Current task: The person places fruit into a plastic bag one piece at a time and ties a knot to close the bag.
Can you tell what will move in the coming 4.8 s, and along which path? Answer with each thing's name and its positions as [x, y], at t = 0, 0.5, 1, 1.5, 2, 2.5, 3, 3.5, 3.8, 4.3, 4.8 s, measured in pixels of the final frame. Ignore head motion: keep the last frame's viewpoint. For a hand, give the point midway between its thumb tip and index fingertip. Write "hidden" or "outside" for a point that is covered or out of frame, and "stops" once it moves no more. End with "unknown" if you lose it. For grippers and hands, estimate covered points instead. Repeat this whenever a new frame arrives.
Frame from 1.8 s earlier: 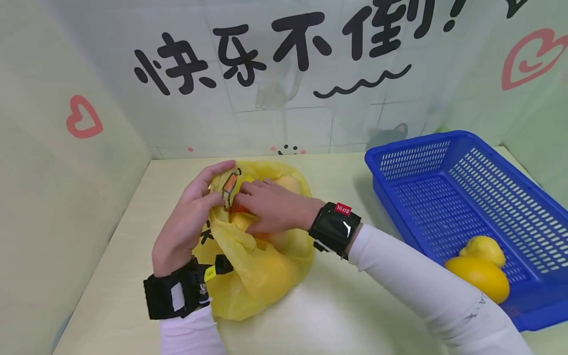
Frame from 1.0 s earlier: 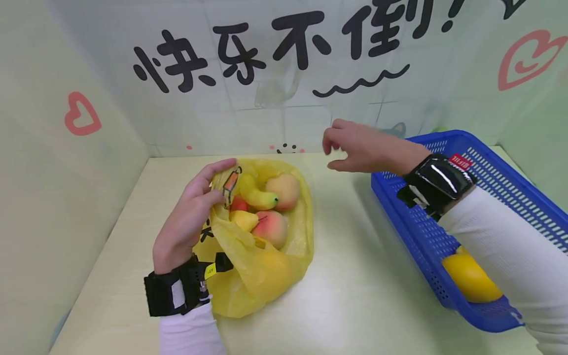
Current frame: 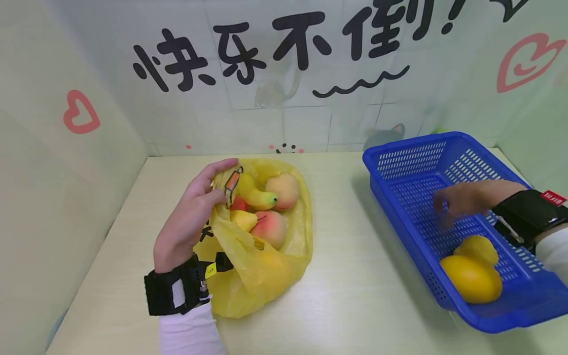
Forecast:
small yellow lemon: [477, 250] [478, 252] [477, 244] [475, 236] [455, 194] [360, 162] [280, 167] [250, 194] [242, 195] stops
right hand: [426, 219] [443, 234] unknown

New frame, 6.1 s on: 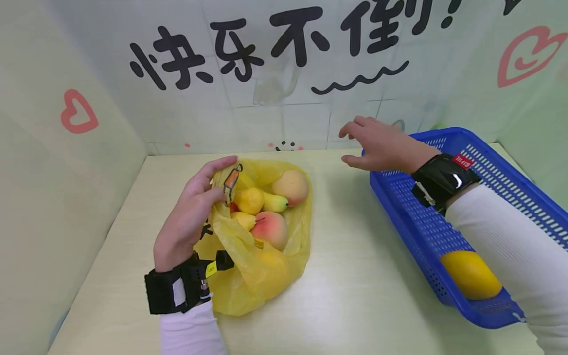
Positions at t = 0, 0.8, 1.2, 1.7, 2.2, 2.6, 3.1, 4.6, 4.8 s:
large oval orange-yellow fruit: [470, 275] [470, 275] [470, 275] [473, 273] [474, 274] [463, 234] [401, 179] [264, 194] [255, 193]
right hand: [336, 151] [401, 204] [426, 252] [430, 262] [429, 257] [425, 228] [379, 172] [252, 193] [248, 193]

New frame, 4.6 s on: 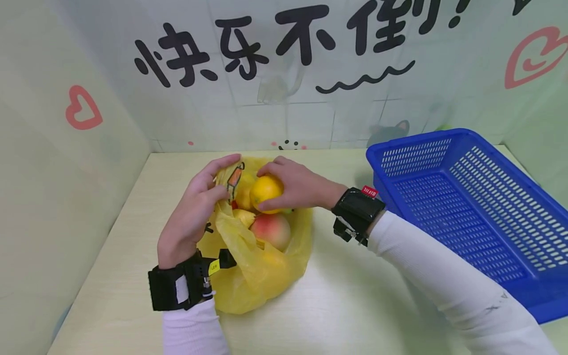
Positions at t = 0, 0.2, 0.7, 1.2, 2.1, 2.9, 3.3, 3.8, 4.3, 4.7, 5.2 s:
large oval orange-yellow fruit: [268, 193] [259, 193] [254, 192] [248, 192] [240, 201] [236, 209] [236, 209] [241, 212] [248, 212] stops
right hand: [256, 192] [252, 192] [246, 192] [239, 195] [235, 201] [232, 212] [231, 210] [234, 194] [259, 177] [273, 167] [295, 159]

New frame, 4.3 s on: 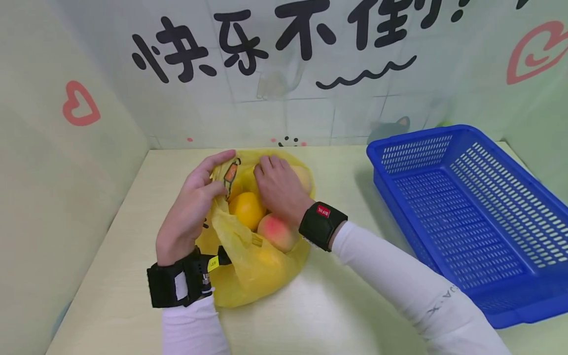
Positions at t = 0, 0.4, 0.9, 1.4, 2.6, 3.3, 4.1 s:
yellow plastic bag: [254, 243] [255, 240] [255, 237] [255, 238] [255, 226] [251, 225] [251, 220]
left hand: [230, 169] [231, 170] [230, 170] [229, 170] [267, 192] [248, 262] [310, 238]
right hand: [259, 175] [273, 165] [295, 156] [305, 147] [312, 128] [325, 134] [317, 131]

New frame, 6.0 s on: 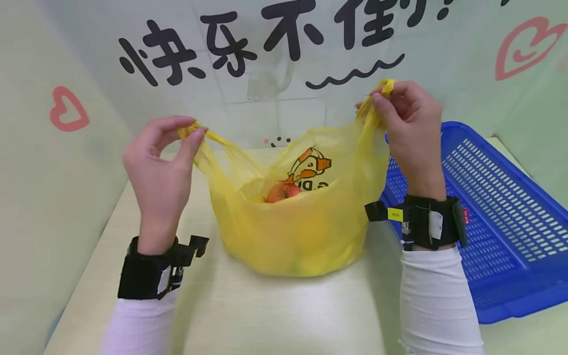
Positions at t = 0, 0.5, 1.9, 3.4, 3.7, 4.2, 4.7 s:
yellow plastic bag: [293, 214] [297, 225] [294, 216] [297, 212] [301, 211] [302, 213] [297, 222]
left hand: [200, 129] [215, 168] [245, 182] [254, 173] [241, 165] [247, 164] [274, 163]
right hand: [365, 99] [361, 121] [331, 174] [362, 139] [371, 144] [351, 133] [320, 137]

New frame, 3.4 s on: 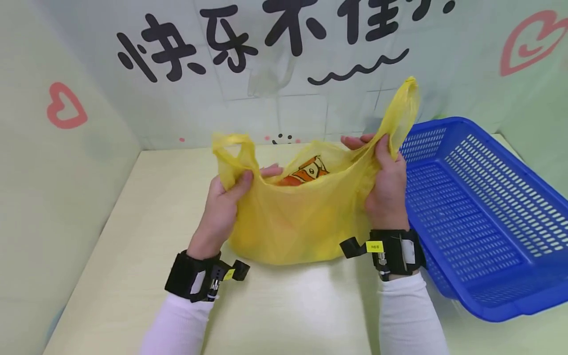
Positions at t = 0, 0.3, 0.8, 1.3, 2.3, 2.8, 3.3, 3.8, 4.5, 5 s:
yellow plastic bag: [299, 211] [303, 209] [304, 212] [299, 221] stops
left hand: [256, 171] [242, 163] [248, 162] [276, 161] [298, 165] [295, 165] [294, 169] [290, 164] [289, 159] [284, 167]
right hand: [365, 137] [375, 142] [354, 131] [322, 134] [297, 161] [297, 162] [307, 147] [289, 169] [292, 162] [294, 159]

